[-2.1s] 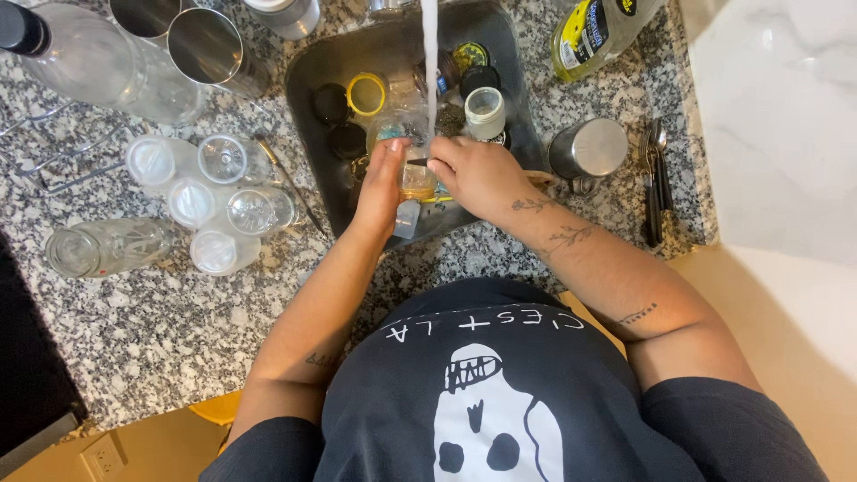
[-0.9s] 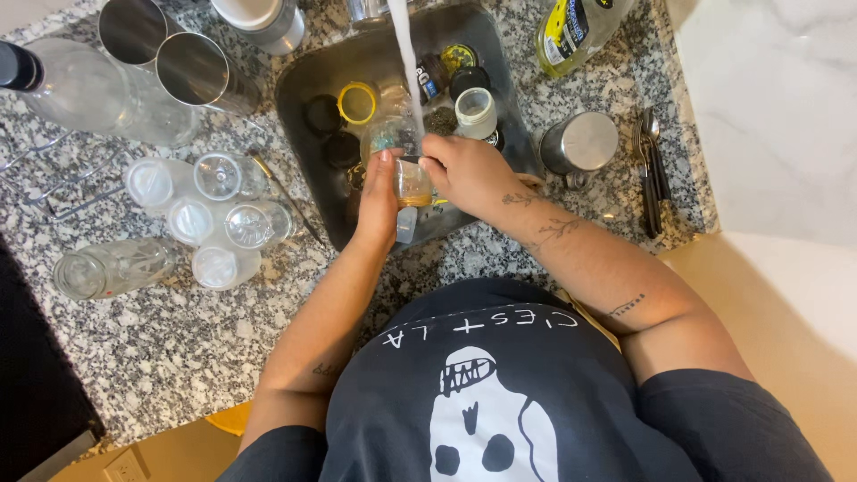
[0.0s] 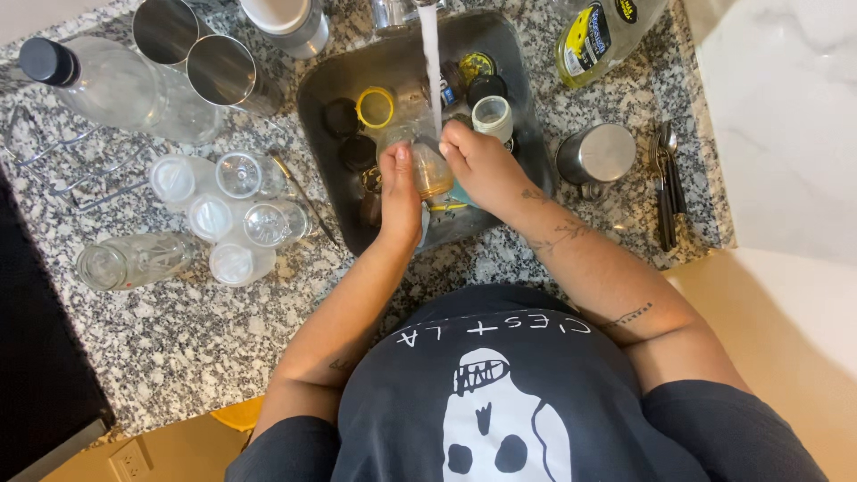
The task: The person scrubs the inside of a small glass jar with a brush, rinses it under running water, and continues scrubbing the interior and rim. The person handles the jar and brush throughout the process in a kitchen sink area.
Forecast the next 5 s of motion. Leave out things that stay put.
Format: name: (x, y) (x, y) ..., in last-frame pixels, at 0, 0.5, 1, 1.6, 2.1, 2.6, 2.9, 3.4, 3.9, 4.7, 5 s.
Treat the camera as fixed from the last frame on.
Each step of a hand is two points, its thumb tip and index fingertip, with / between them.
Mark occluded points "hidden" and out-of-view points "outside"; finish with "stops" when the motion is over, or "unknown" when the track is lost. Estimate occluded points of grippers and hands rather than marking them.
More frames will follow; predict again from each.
small glass jar with yellow rim: (430, 171) (429, 172) (430, 172) (430, 175) (441, 152) (441, 157) (441, 159) (440, 160) (445, 117) (420, 158) (416, 167)
palette knife with wooden handle: (441, 146) (436, 147) (435, 150) (435, 149) (472, 124) (457, 128) (454, 134) (455, 133) (497, 118) (477, 58) (463, 64)
left hand: (402, 151)/(410, 144) (400, 155)/(405, 146) (401, 156)/(405, 147) (401, 157)/(407, 149) (412, 127)/(425, 121) (420, 124)/(427, 131) (420, 127)/(424, 138) (418, 128)/(424, 135) (423, 88)/(423, 95) (376, 150)/(415, 151) (378, 168)/(419, 157)
right hand: (444, 148)/(444, 152) (436, 148)/(445, 151) (435, 152)/(442, 156) (435, 152)/(440, 152) (475, 124)/(475, 125) (453, 127)/(464, 130) (451, 134)/(461, 135) (451, 136)/(458, 134) (495, 104)/(498, 105) outside outside

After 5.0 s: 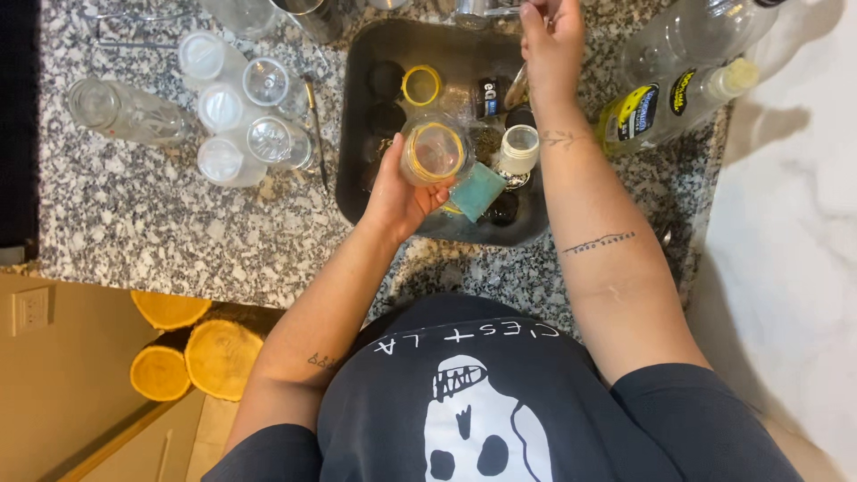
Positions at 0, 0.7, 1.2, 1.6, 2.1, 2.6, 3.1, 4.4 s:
small glass jar with yellow rim: (434, 151) (427, 183) (433, 186) (435, 181) (436, 183) stops
palette knife with wooden handle: (520, 80) (481, 131) (445, 179) (444, 169) (447, 170) (446, 163) (455, 157) (452, 155)
left hand: (400, 135)/(441, 144) (394, 170)/(419, 140) (403, 159)/(423, 148) (406, 153)/(426, 147) (410, 155)/(428, 151) (414, 153)/(431, 152) (415, 150)/(435, 152) (421, 153)/(434, 155)
right hand: (525, 6)/(531, 8) (468, 162)/(470, 157) (445, 183)/(445, 182) (448, 173)/(451, 172) (449, 173)/(451, 172) (450, 169)/(453, 165) (453, 160)/(453, 148) (449, 154)/(453, 147)

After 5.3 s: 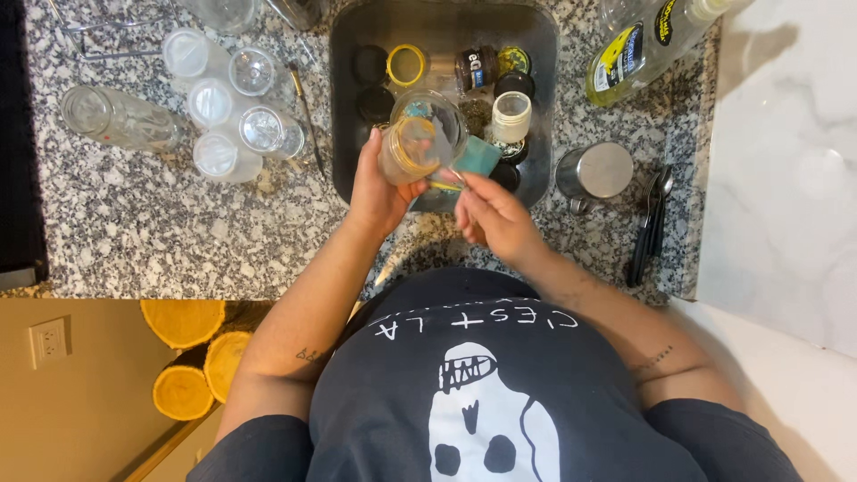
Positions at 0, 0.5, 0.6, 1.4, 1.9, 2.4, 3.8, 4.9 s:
palette knife with wooden handle: (458, 175) (442, 135) (439, 137) (448, 137) (447, 144) (447, 163) (446, 142) (450, 151)
left hand: (378, 132)/(409, 128) (381, 135)/(406, 130) (381, 136)/(406, 133) (388, 137)/(423, 148) (383, 136)/(421, 152) (387, 138)/(420, 162) (379, 144)/(410, 133) (368, 132)/(421, 146)
right hand: (467, 197)/(446, 181) (455, 151)/(441, 131) (454, 150)/(434, 129) (465, 152)/(448, 132) (464, 158)/(446, 138) (462, 173)/(440, 157) (460, 167)/(443, 138) (469, 175)/(450, 146)

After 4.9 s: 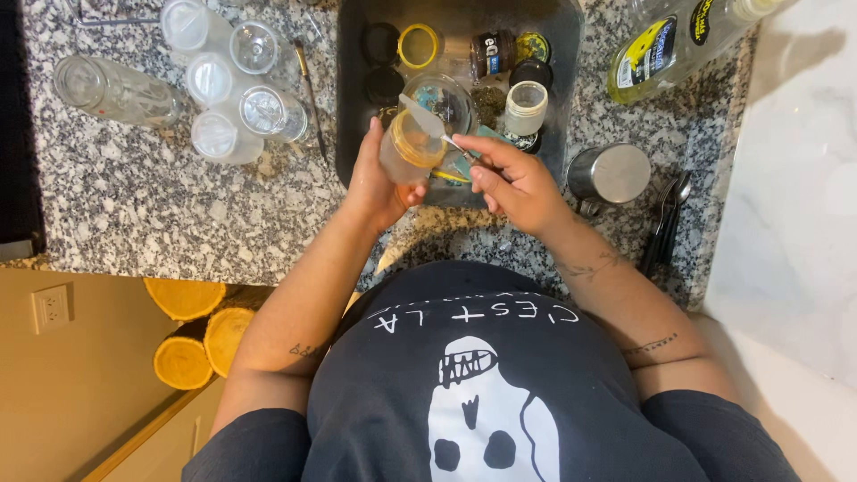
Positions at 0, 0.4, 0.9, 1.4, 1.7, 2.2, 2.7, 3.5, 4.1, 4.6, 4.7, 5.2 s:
small glass jar with yellow rim: (411, 146) (404, 149) (401, 147) (401, 147) (399, 145) (399, 146) (398, 143) (410, 134) (396, 138) (396, 137) (395, 139) (414, 152)
palette knife with wooden handle: (458, 146) (474, 148) (467, 162) (459, 169) (461, 162) (461, 161) (461, 161) (475, 154) (480, 166) (481, 164) (481, 164) (472, 171)
left hand: (373, 119)/(429, 136) (364, 119)/(422, 135) (364, 120)/(418, 134) (363, 119)/(421, 134) (362, 118)/(418, 131) (360, 119)/(416, 134) (358, 116)/(416, 131) (382, 130)/(395, 127) (346, 123)/(408, 123) (367, 140)/(390, 113) (363, 138)/(391, 115) (392, 143)/(411, 125)
right hand: (477, 172)/(458, 140) (491, 172)/(476, 141) (485, 184)/(467, 153) (476, 186)/(457, 159) (477, 184)/(462, 156) (477, 185)/(461, 157) (478, 182)/(461, 156) (487, 179)/(473, 150) (504, 187)/(483, 166) (504, 187)/(483, 164) (504, 186)/(483, 165) (500, 185)/(475, 169)

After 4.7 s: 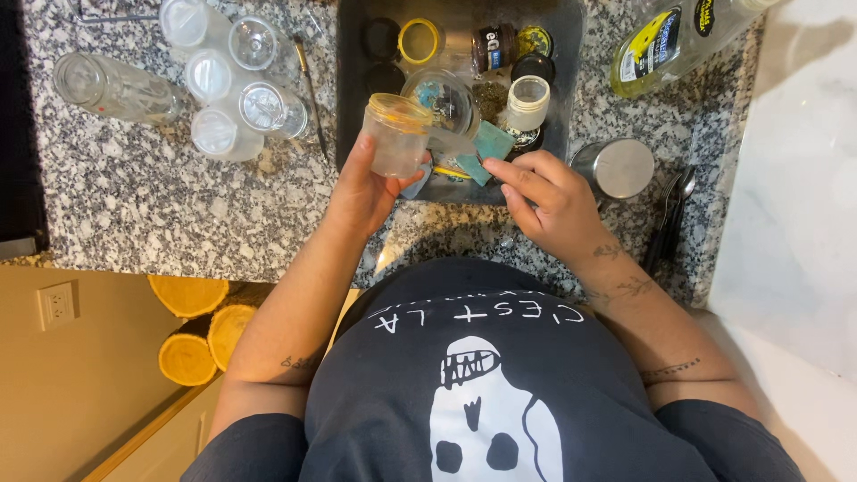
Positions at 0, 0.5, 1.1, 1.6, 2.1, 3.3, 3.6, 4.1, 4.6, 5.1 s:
small glass jar with yellow rim: (396, 135) (415, 149) (404, 143) (406, 145) (404, 146) (426, 158) (424, 163) (424, 163) (431, 163) (423, 159)
left hand: (364, 135)/(392, 111) (393, 140)/(412, 121) (368, 128)/(412, 136) (378, 130)/(412, 132) (383, 141)/(394, 125) (414, 156)/(417, 133) (421, 165)/(420, 136) (431, 166)/(413, 136) stops
right hand: (505, 182)/(484, 161) (501, 181)/(477, 165) (512, 181)/(480, 154) (509, 181)/(471, 152) (504, 188)/(472, 151) (494, 155)/(489, 146) (504, 152)/(480, 143) (480, 161)/(464, 134) stops

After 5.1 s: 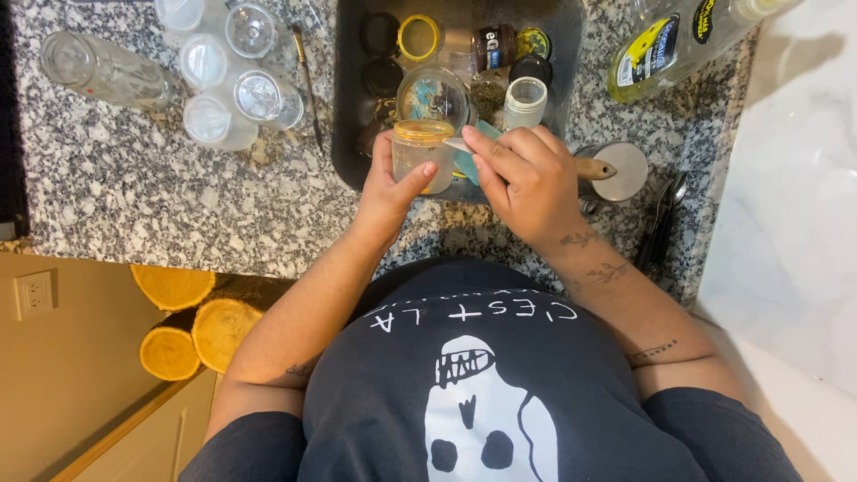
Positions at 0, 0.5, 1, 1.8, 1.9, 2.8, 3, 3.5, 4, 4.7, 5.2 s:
small glass jar with yellow rim: (422, 155) (422, 157) (430, 154) (431, 154) (430, 153) (419, 140) (422, 137) (413, 138) (419, 137) (418, 137) (421, 152)
palette knife with wooden handle: (482, 149) (485, 151) (488, 150) (478, 150) (486, 148) (473, 141) (469, 139) (471, 134) (455, 140) (461, 140) (463, 135)
left hand: (431, 162)/(409, 136) (436, 169)/(410, 139) (448, 171)/(416, 135) (453, 170)/(417, 135) (451, 167)/(413, 134) (451, 157)/(389, 116) (455, 153)/(394, 110) (450, 154)/(389, 114) (450, 153)/(393, 113) (447, 157)/(387, 111) (416, 148)/(409, 130)
right hand: (481, 154)/(465, 130) (484, 155)/(469, 136) (487, 154)/(471, 138) (472, 153)/(457, 137) (483, 150)/(466, 133) (473, 140)/(456, 124) (465, 140)/(450, 122) (467, 134)/(452, 117) (450, 141)/(433, 124) (455, 139)/(442, 124) (470, 133)/(458, 127)

